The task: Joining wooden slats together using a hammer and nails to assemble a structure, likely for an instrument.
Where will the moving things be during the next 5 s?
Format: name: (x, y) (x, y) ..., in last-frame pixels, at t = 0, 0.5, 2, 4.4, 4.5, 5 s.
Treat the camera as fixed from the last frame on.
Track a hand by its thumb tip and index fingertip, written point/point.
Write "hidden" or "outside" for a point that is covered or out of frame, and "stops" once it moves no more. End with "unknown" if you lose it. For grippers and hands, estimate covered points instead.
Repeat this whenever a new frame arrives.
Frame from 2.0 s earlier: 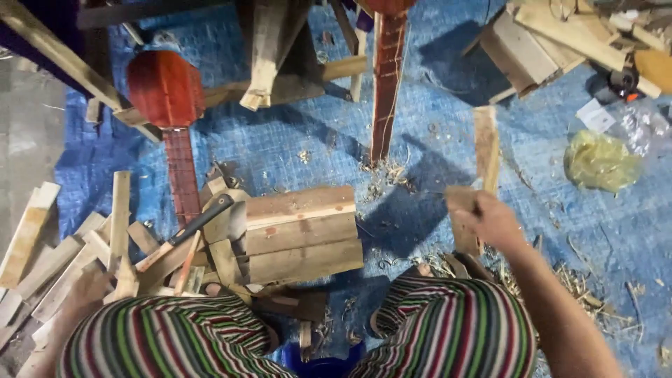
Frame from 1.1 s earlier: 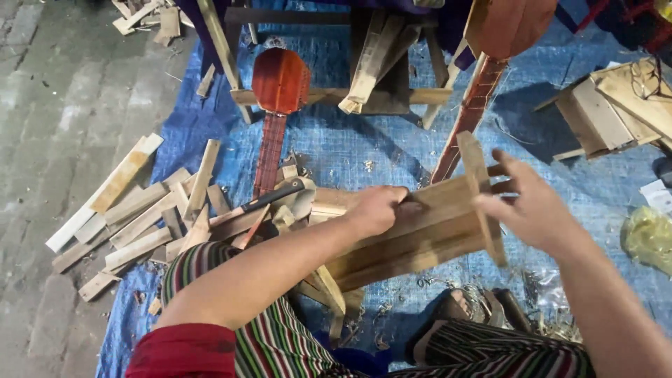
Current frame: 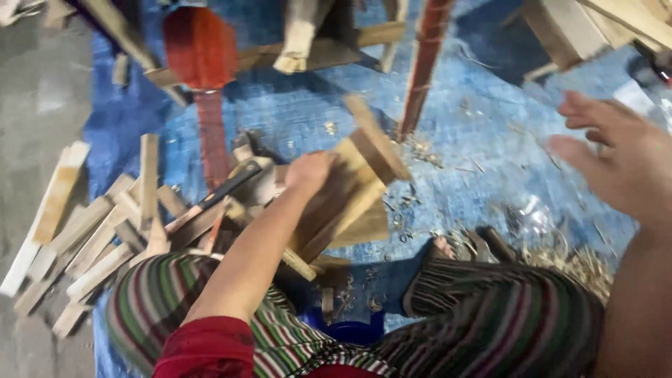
claw hammer with black and orange handle: (210, 202) (210, 202) (210, 202) (199, 187) (221, 185) (363, 202)
narrow wooden end board: (294, 259) (296, 152) stops
left hand: (329, 164)/(327, 169) (306, 175)/(306, 185) (258, 173)/(250, 171) (200, 201)/(190, 191) (203, 200)/(206, 189) (337, 175)/(344, 175)
right hand: (556, 153)/(568, 112) (475, 312)/(478, 309) outside/(460, 364) (533, 266)/(543, 238) (489, 249)/(498, 218) (351, 228)/(363, 225)

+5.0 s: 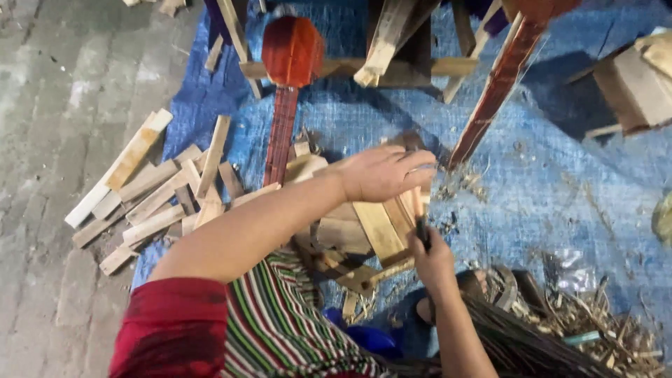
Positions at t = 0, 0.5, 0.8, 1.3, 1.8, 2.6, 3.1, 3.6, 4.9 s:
wooden slat assembly: (388, 223) (386, 204) (392, 206) (393, 193) (389, 184) (383, 179) (384, 182) (385, 183) (397, 199)
claw hammer with black and orange handle: (420, 215) (393, 212) (403, 221) (415, 198) (369, 233) (401, 226) (404, 227) (399, 222) (377, 219)
narrow wooden end board: (357, 156) (355, 152) (358, 162) (357, 157) (329, 180) (329, 181) (333, 180) (337, 176) (343, 182)
left hand: (411, 183)/(416, 185) (336, 169)/(331, 149) (333, 174)/(336, 172) (337, 181)/(332, 178) (330, 206)/(329, 211) (333, 211)/(329, 213) (334, 210)/(330, 206) (331, 208)/(328, 197) (328, 216)/(322, 207)
right hand: (407, 237)/(415, 238) (391, 228)/(387, 243) (389, 238)/(390, 232) (401, 227)/(399, 228) (369, 254)/(375, 257) (380, 251)/(384, 249) (382, 250)/(384, 249) (380, 247)/(384, 247) (374, 239)/(381, 244)

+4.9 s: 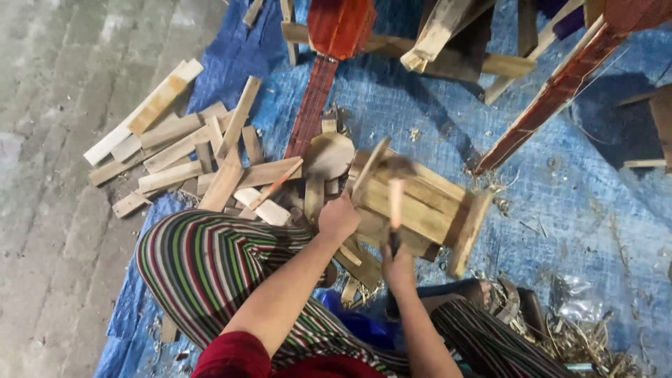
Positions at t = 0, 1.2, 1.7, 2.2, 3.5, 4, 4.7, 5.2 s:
claw hammer with black and orange handle: (395, 220) (382, 223) (390, 234) (384, 219) (405, 212) (410, 212) (396, 210) (409, 207)
narrow wooden end board: (365, 176) (351, 182) (350, 186) (349, 181) (353, 180) (351, 177) (345, 182) (348, 184)
left hand: (345, 209)/(339, 198) (349, 193)/(344, 195) (347, 192)/(343, 196) (346, 190)/(344, 195) (347, 192)/(341, 195) (343, 192)/(341, 195) (340, 192)/(330, 186) (347, 193)/(345, 201)
right hand: (389, 241)/(395, 246) (378, 246)/(381, 255) (384, 248)/(393, 250) (383, 238)/(391, 237) (390, 230)/(397, 235) (392, 227)/(395, 230) (385, 227)/(390, 235) (396, 223)/(401, 228)

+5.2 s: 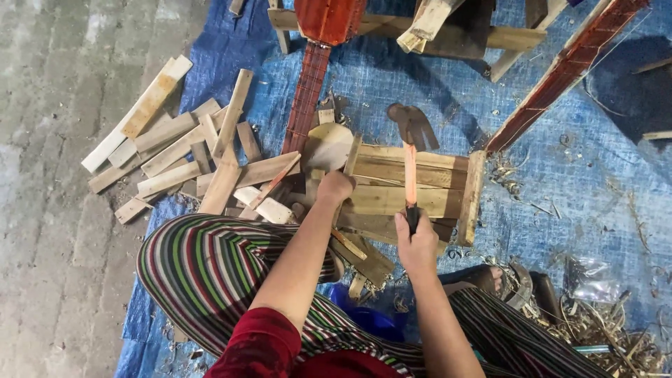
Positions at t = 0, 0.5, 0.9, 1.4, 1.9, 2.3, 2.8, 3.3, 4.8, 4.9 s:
claw hammer with black and orange handle: (411, 194) (423, 191) (398, 196) (400, 205) (402, 207) (386, 221) (390, 220) (385, 223) (428, 268) (436, 271)
narrow wooden end board: (349, 170) (350, 164) (346, 168) (352, 183) (352, 175) (346, 186) (347, 185) (347, 177) (382, 186) (388, 192)
left hand: (348, 180)/(346, 188) (350, 182)/(347, 180) (347, 190)/(346, 194) (354, 198)/(350, 197) (353, 191)/(352, 195) (354, 196)/(352, 196) (351, 193)/(348, 188) (354, 189)/(353, 187) (402, 168)/(384, 170) (408, 174)/(388, 173)
right hand: (398, 212)/(403, 216) (408, 211)/(407, 215) (394, 219)/(395, 231) (390, 228)/(396, 232) (394, 231)/(395, 239) (384, 238)/(389, 245) (385, 235)/(391, 239) (379, 240)/(387, 243) (411, 270)/(422, 256) (422, 265)/(435, 256)

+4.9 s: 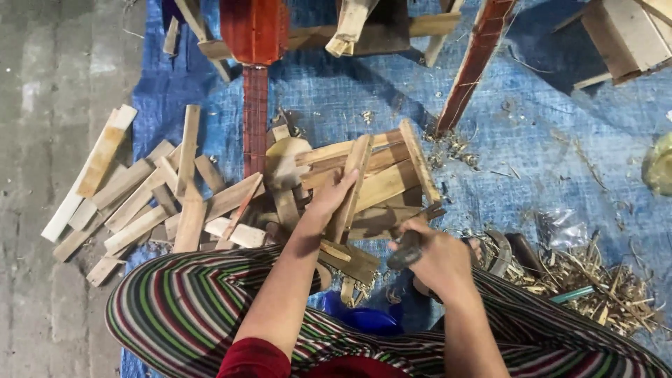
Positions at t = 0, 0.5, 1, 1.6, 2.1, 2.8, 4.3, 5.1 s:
claw hammer with black and orange handle: (405, 248) (520, 241) (526, 223) (544, 224) (518, 248) (474, 243) (480, 252) (455, 255)
narrow wooden end board: (351, 187) (385, 211) (396, 222) (411, 241) (403, 251) (380, 192) (393, 205) (368, 226)
left hand: (363, 166)/(349, 169) (389, 205)/(390, 201) (406, 225)/(396, 216) (398, 238)/(398, 256) (392, 254)/(398, 265) (371, 191)/(396, 206) (381, 204)/(387, 209) (402, 167)/(381, 164)
right hand: (392, 246)/(402, 234) (587, 213)/(582, 216) (621, 184)/(590, 198) outside (652, 232)/(637, 238) (572, 230)/(570, 237) (570, 215)/(563, 224) (539, 239)/(531, 246)

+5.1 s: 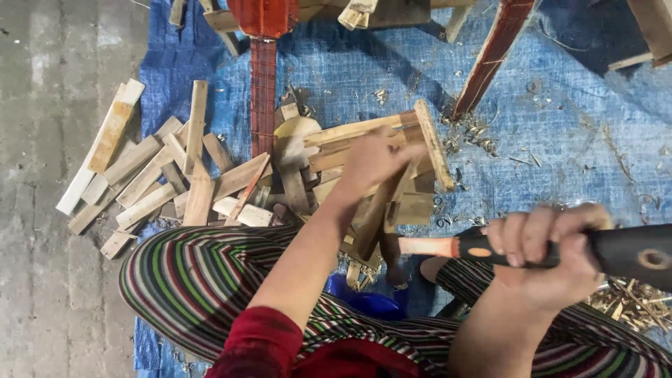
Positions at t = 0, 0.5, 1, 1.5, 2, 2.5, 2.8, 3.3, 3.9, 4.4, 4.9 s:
claw hammer with black and orange handle: (472, 247) (420, 242) (426, 256) (487, 243) (498, 233) (482, 235) (482, 234) (481, 234) (473, 234) (469, 244) (466, 247)
narrow wooden end board: (378, 210) (361, 203) (329, 193) (361, 203) (361, 203) (361, 203) (361, 203) (361, 203) (361, 188) (365, 166) (371, 163)
left hand: (418, 147)/(395, 143) (398, 147)/(389, 143) (344, 137)/(337, 143) (382, 160)/(388, 154) (399, 189)/(407, 184) (378, 159)/(376, 157) (372, 154)/(367, 162) (352, 141)/(351, 153) (377, 181)/(345, 177) (375, 154)/(367, 142) (370, 140)/(382, 146)
right hand: (574, 235)/(563, 242) (457, 240)/(460, 239) (505, 317)/(496, 311) (601, 258)/(592, 267) (615, 225)/(608, 237) (552, 212)/(554, 219) (549, 211)/(551, 217) (543, 210)/(543, 211) (527, 206)/(532, 208) (546, 216)/(542, 223) (548, 222)/(538, 225)

